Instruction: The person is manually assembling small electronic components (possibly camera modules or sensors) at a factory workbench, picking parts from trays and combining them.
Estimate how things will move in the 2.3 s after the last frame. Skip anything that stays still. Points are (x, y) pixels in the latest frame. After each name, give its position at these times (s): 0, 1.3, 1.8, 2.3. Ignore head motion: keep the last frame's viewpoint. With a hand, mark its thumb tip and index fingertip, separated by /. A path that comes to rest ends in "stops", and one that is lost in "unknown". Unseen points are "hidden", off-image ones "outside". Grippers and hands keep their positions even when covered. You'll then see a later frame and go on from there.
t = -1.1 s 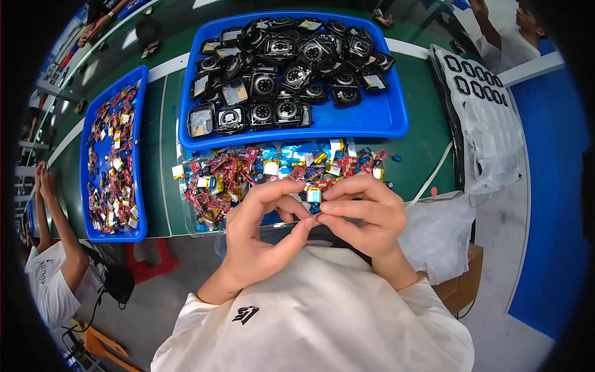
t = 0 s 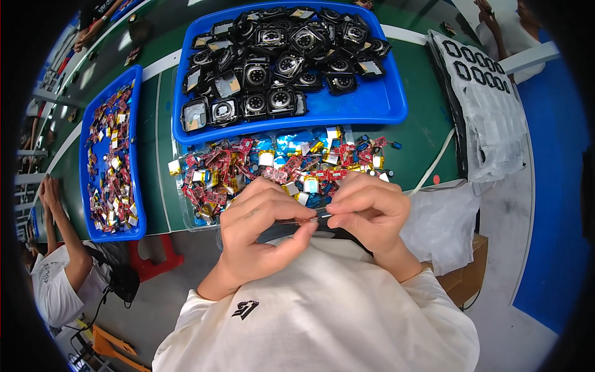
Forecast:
small red circuit board with battery: (314, 215) (279, 201) (261, 186) (265, 185)
black smartwatch housing: (282, 100) (299, 125) (294, 169) (295, 171)
left hand: (308, 220)/(307, 214) (279, 206)/(275, 202) (283, 178)/(281, 173) (284, 174)/(283, 170)
right hand: (323, 221)/(330, 206) (290, 133)/(285, 110) (297, 178)/(282, 147) (299, 178)/(279, 151)

